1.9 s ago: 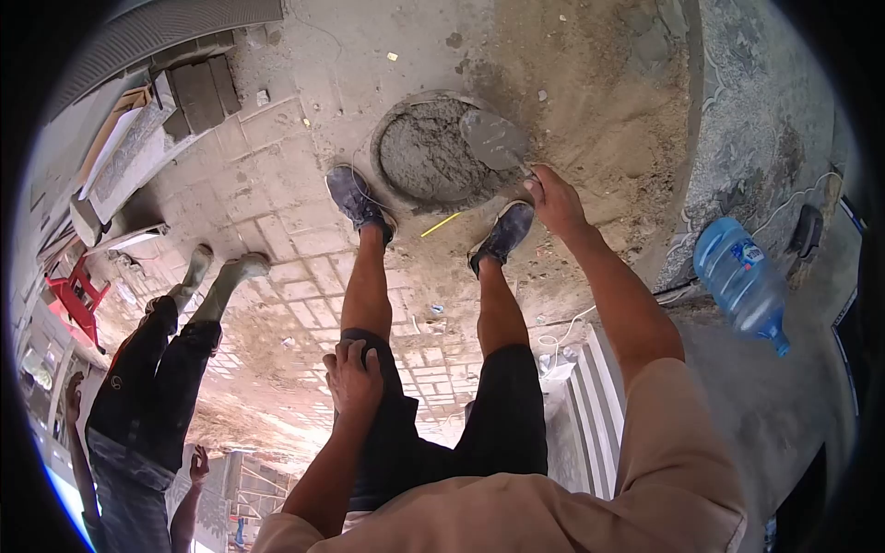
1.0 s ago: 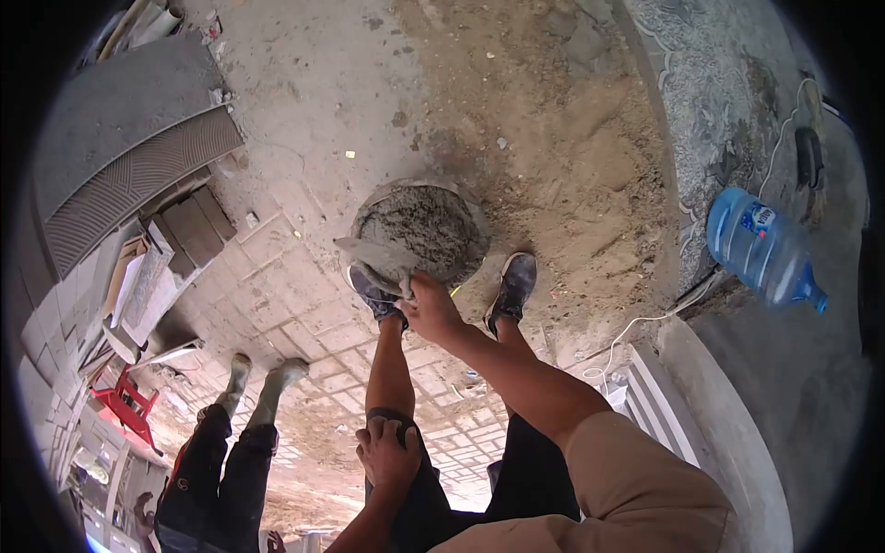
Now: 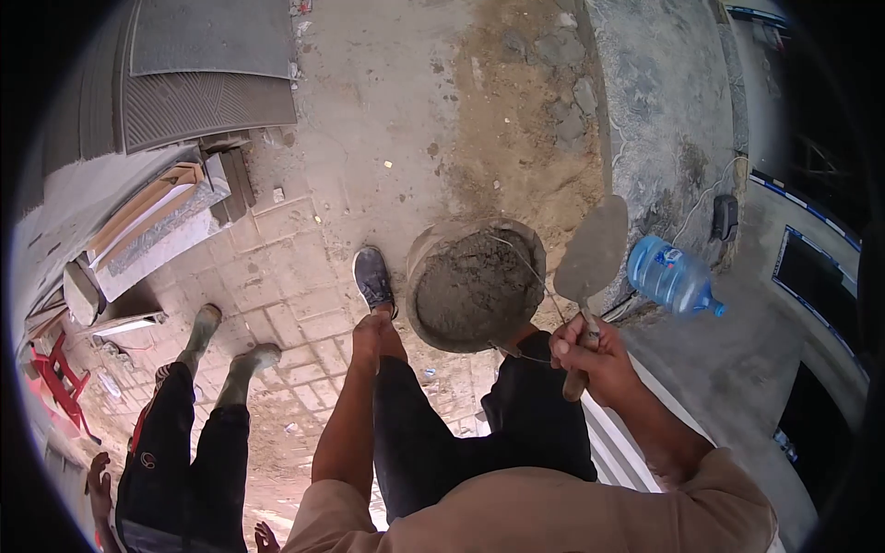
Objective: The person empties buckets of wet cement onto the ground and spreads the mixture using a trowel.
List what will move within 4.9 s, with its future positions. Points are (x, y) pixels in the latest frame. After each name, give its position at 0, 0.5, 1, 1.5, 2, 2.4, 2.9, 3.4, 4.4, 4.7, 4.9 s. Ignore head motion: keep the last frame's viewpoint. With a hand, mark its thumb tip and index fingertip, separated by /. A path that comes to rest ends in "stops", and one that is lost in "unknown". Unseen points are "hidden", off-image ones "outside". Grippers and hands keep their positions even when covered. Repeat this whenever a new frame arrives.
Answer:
cement-stained plastic bucket: (474, 288) (538, 223) (593, 148) (631, 141) (677, 124) (511, 144) (480, 135) (365, 179) (343, 227) stops
metal trowel with wooden handle: (589, 265) (686, 167) (632, 148) (655, 144) (624, 89) (493, 113) (557, 193) (583, 146) (661, 154) (694, 163) (691, 162)
left hand: (376, 311)/(388, 315) (493, 188)/(518, 191) (561, 119)/(552, 130) (618, 123)/(585, 111) (454, 158)/(449, 171) (489, 213)/(443, 203) (446, 154)/(435, 167) (308, 236)/(315, 233) (695, 257)/(687, 219) (669, 41)/(661, 38) outside
right hand: (558, 345)/(573, 344) (676, 221)/(681, 218) (610, 162)/(614, 166) (641, 153)/(636, 152) (630, 140)/(623, 134) (478, 157)/(479, 162) (551, 218)/(554, 227) (588, 172)/(598, 175) (660, 177)/(659, 177) (690, 174)/(687, 181) (687, 158)/(679, 166)

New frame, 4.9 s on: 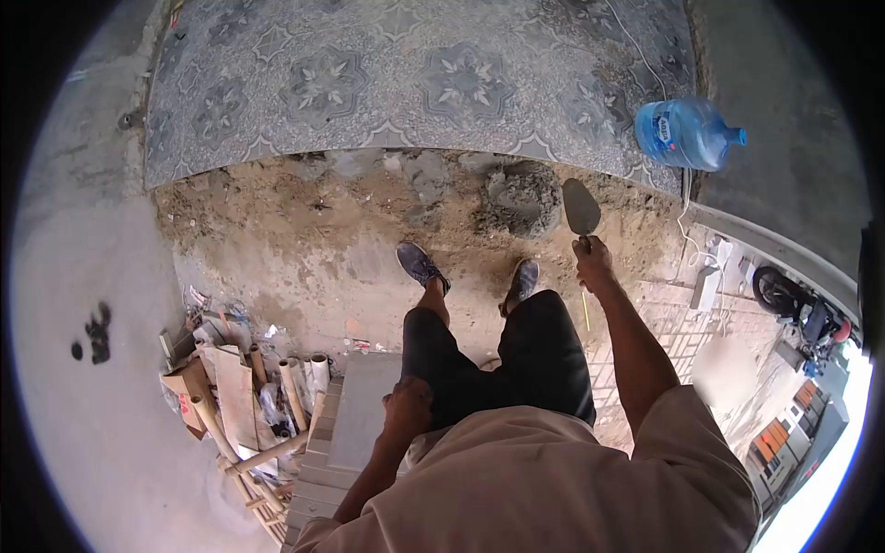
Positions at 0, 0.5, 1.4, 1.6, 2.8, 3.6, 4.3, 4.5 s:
metal trowel with wooden handle: (581, 213) (529, 271) (513, 210) (526, 220) (499, 202) (555, 219) (523, 193) (549, 197)
left hand: (425, 398)/(426, 393) (334, 426)/(334, 423) (460, 110)/(449, 94) stops
right hand: (574, 239)/(578, 244) (517, 284)/(514, 290) (489, 212)/(490, 219) (497, 226)/(502, 229) (495, 220)/(484, 227) (554, 236)/(542, 235) (517, 213)/(519, 221) (544, 211)/(537, 219)

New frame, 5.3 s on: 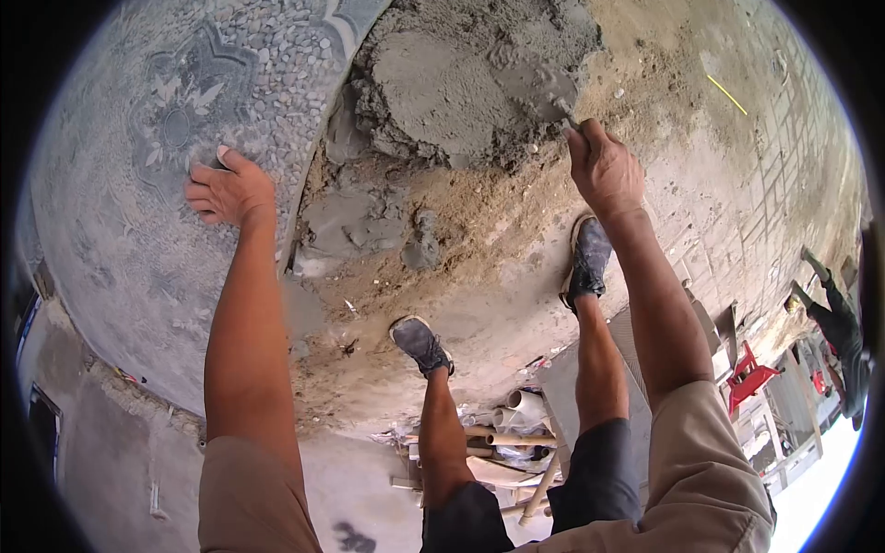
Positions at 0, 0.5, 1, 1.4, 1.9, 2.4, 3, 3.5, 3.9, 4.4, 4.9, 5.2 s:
metal trowel with wooden handle: (539, 86) (491, 156) (529, 54) (529, 24) (442, 66) (448, 76) outside (409, 68) (435, 137) (483, 174) (433, 222) (559, 76)
right hand: (569, 131)/(585, 138) (519, 187)/(510, 221) (563, 100)/(578, 106) (561, 60)/(550, 96) (486, 101)/(506, 128) (497, 108)/(518, 106) (532, 16)/(554, 33) (450, 94)/(465, 125) (480, 173)/(500, 182) (511, 211)/(527, 213) (469, 262)/(476, 261) (573, 125)/(584, 124)

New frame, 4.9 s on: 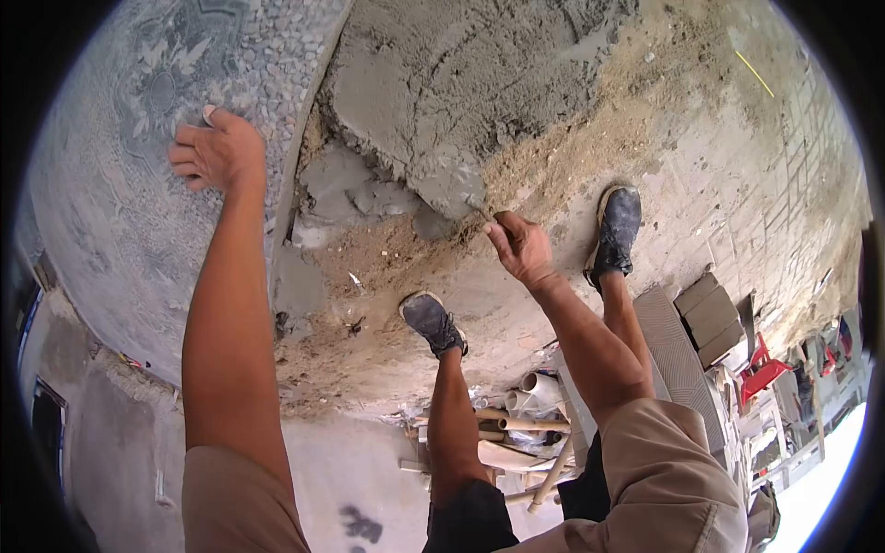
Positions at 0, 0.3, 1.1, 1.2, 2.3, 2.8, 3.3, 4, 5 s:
metal trowel with wooden handle: (448, 185) (591, 25) outside outside (361, 121) outside outside hidden (426, 127)
right hand: (490, 230)/(496, 229) (609, 78)/(619, 79) outside outside (413, 158)/(439, 166) (585, 6)/(601, 29) outside outside (471, 172)/(492, 171)

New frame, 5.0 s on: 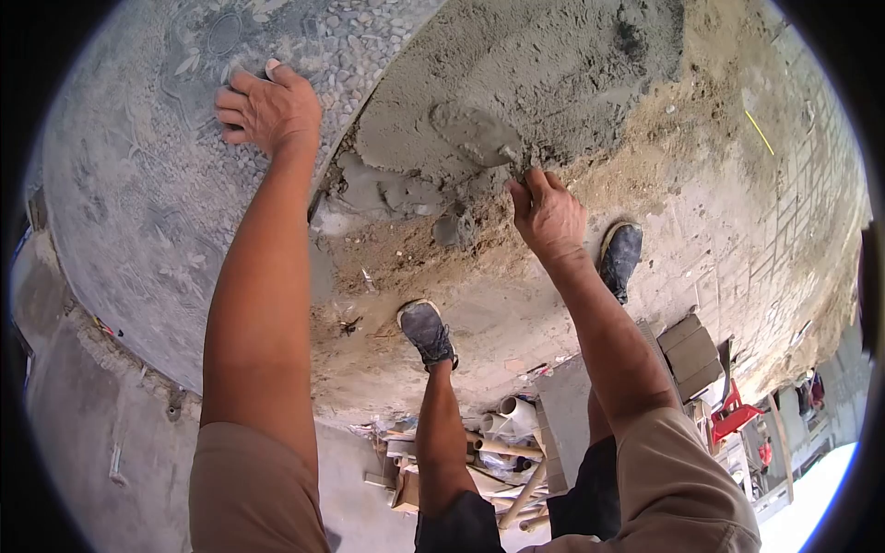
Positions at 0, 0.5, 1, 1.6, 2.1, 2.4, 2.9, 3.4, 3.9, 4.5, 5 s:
metal trowel with wooden handle: (477, 135) (575, 21) (653, 20) (567, 127) (527, 168) (555, 116) (686, 29) (601, 44) outside (417, 147) (578, 103)
left hand: (279, 63)/(244, 78) (278, 64)/(240, 77) (277, 63)/(238, 78) (275, 63)/(236, 77) (275, 64)/(237, 83) (274, 65)/(233, 82) (271, 68)/(232, 84) (275, 62)/(233, 71) (274, 62)/(233, 71) (275, 64)/(239, 79) (351, 411)/(344, 432)
right hand: (512, 184)/(529, 188) (596, 64)/(607, 86) (667, 49)/(654, 70) (593, 169)/(600, 176) (547, 207)/(541, 227) (575, 162)/(585, 169) (692, 51)/(678, 62) (639, 81)/(650, 89) outside (458, 191)/(475, 193) (584, 138)/(573, 164)

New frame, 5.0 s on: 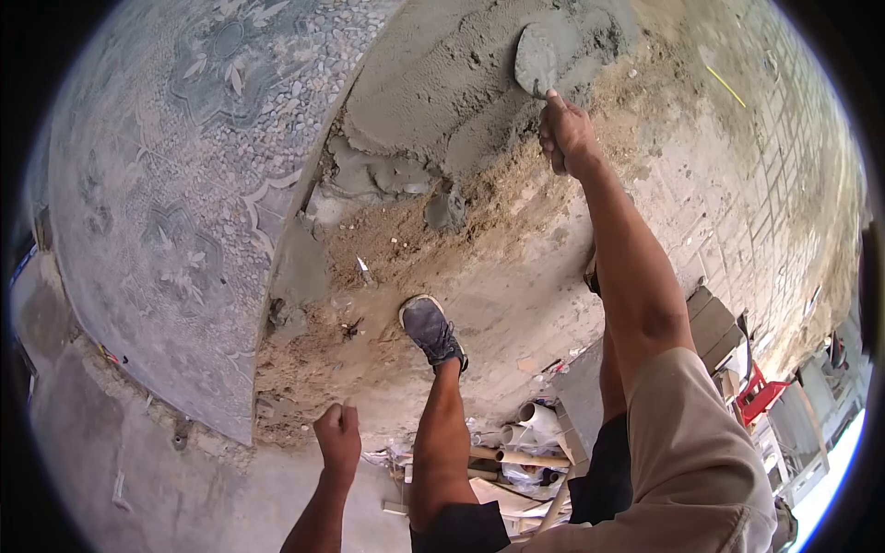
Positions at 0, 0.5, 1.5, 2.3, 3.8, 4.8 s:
metal trowel with wooden handle: (536, 64) (557, 111) (561, 26) (547, 82) (527, 97) outside
left hand: (351, 403)/(344, 426) (444, 480)/(425, 466) (462, 464)/(448, 451) (459, 467)/(444, 456) (463, 472)/(448, 460) (488, 458)/(472, 442)
right hand: (549, 94)/(545, 120) (562, 143)/(564, 160) (571, 59)/(565, 86) (544, 116)/(529, 145) (547, 137)/(559, 146) outside/(577, 3)

